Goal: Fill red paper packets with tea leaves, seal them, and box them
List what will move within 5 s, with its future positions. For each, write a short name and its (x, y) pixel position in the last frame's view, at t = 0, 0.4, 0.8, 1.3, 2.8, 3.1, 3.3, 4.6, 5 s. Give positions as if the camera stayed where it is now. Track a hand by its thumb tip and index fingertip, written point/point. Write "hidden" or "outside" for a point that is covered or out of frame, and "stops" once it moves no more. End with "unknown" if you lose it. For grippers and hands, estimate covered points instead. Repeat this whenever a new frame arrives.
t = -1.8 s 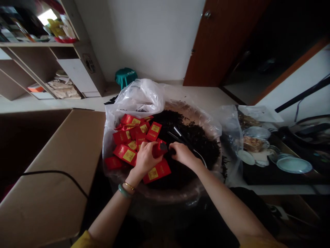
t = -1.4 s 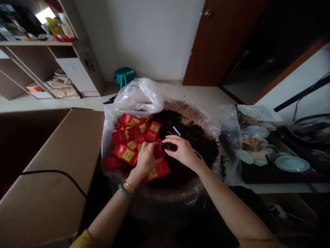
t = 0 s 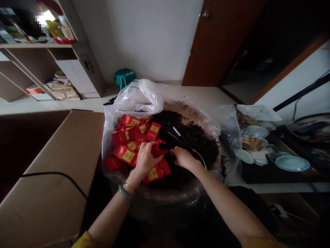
red paper tea packet: (158, 150) (158, 151) (159, 152) (158, 153) (161, 156) (161, 156) (161, 157) (162, 159) (164, 161)
left hand: (161, 154)/(157, 143) (161, 154)/(158, 143) (159, 154)/(158, 143) (160, 155)/(156, 145) (164, 157)/(162, 149) (165, 155)/(161, 150) (164, 155)/(162, 151) stops
right hand: (178, 159)/(171, 156) (167, 148)/(164, 138) (162, 158)/(158, 147) (163, 157)/(158, 151) (179, 141)/(175, 140) (169, 155)/(169, 153) (168, 157)/(170, 154) (165, 152)/(164, 149) (165, 152)/(166, 154)

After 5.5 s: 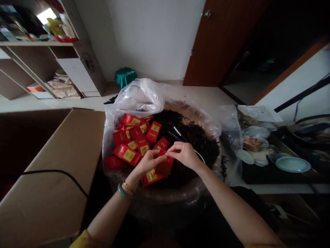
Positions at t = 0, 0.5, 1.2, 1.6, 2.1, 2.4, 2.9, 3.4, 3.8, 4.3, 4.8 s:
red paper tea packet: (164, 162) (164, 161) (163, 160) (159, 157) (160, 158) (160, 158) (159, 159) (158, 160) (157, 159) (161, 166) (159, 152)
black handheld heat sealer: (181, 138) (181, 138) (180, 138) (174, 146) (171, 149) (170, 149) (170, 149) (168, 150) (175, 137) (178, 138) (178, 138)
left hand: (168, 156)/(166, 159) (172, 162)/(169, 153) (172, 163)/(169, 159) (168, 159)/(166, 154) (169, 160)/(165, 158) (169, 160)/(166, 156) (169, 160)/(166, 156) (167, 155)/(165, 152) (165, 152)/(161, 154) (161, 147)/(158, 157) (146, 137)/(144, 149)
right hand: (165, 153)/(167, 154) (165, 149)/(166, 152) (179, 141)/(180, 132) (178, 155)/(172, 142) (172, 154)/(168, 147) (172, 155)/(168, 148) (172, 155)/(168, 147) (171, 155)/(166, 148) (175, 144)/(174, 135) (169, 140)/(167, 139) (170, 138)/(165, 141)

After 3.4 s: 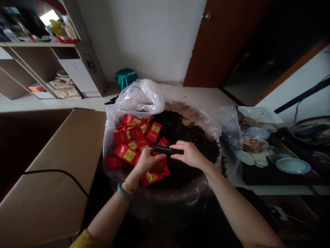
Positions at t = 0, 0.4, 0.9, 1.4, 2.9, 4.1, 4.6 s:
red paper tea packet: (158, 161) (157, 160) (161, 166) (159, 152) (142, 126) stops
black handheld heat sealer: (169, 150) (175, 137) (180, 137) stops
left hand: (167, 155)/(165, 152) (165, 152)/(161, 154) (162, 147)/(158, 157) (147, 138)/(145, 149) (160, 151)/(161, 156) (160, 148)/(161, 149) (161, 149)/(163, 151)
right hand: (171, 156)/(166, 149) (175, 145)/(175, 136) (170, 141)/(167, 139) (171, 139)/(166, 142) (166, 149)/(161, 141) (164, 153)/(166, 158) (163, 153)/(161, 159)

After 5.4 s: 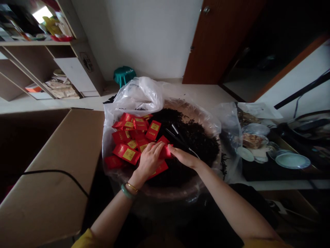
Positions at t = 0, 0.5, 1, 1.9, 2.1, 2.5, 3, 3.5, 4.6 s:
red paper tea packet: (164, 152) (162, 148) (161, 147) (157, 154) (157, 157) (158, 157) (161, 159) (162, 159) (166, 157)
handful of dark tea leaves: hidden hidden hidden (176, 149) (178, 145) (183, 139) (178, 144) (177, 145) (170, 150)
left hand: (162, 156)/(165, 144) (158, 151)/(159, 140) (159, 153)/(164, 140) (154, 154)/(159, 151) (153, 155)/(157, 152) (153, 151)/(159, 151) (164, 155)/(165, 157) (167, 156)/(168, 156) (164, 154)/(167, 153)
right hand: (168, 144)/(154, 151) (172, 151)/(174, 149) (170, 174)/(162, 156) (176, 155)/(170, 150) (173, 152)/(172, 146) (176, 144)/(177, 138) (169, 151)/(170, 144) (168, 152)/(169, 145) (171, 151)/(167, 149)

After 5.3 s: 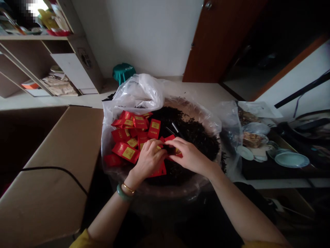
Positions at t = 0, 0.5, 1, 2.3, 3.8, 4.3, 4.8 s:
red paper tea packet: (164, 153) (165, 154) (165, 154) (164, 155) (163, 160) stops
left hand: (165, 153)/(166, 152) (166, 156)/(168, 154) (166, 156)/(164, 158) (165, 158)/(164, 156) (164, 148)/(159, 150) (165, 148)/(160, 150) (169, 154)/(167, 145)
right hand: (171, 155)/(163, 145) (174, 157)/(163, 147) (171, 155)/(160, 150) (170, 155)/(167, 156) (165, 149)/(168, 144) (166, 148)/(169, 145) (165, 149)/(167, 151)

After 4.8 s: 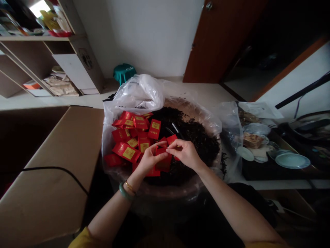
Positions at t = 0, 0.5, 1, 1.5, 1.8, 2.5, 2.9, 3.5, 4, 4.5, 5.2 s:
red paper tea packet: (163, 159) (163, 160) (164, 161) (164, 161) (162, 160) (159, 159) (159, 159) (160, 158) (158, 157) (159, 159) (151, 142)
black handheld heat sealer: (178, 134) (179, 134) (178, 134) (172, 137) (174, 131) (166, 147) (167, 146) (168, 145) (172, 138) (177, 137) (175, 139)
left hand: (169, 154)/(167, 145) (171, 153)/(170, 152) (172, 157)/(172, 155) (173, 159)/(172, 158) (170, 157)/(170, 155) (167, 155)/(167, 152) (168, 156)/(167, 153) (167, 152)/(167, 151) (162, 148)/(161, 146) (159, 143)/(159, 150) (136, 134)/(137, 136)
right hand: (165, 149)/(167, 151) (176, 135)/(177, 128) (175, 136)/(178, 129) (171, 142)/(173, 133) (168, 137)/(175, 127) (163, 153)/(161, 146) (164, 151)/(162, 144) (164, 150)/(163, 143) (167, 143)/(169, 133) (174, 137)/(176, 132) (172, 146)/(176, 148)

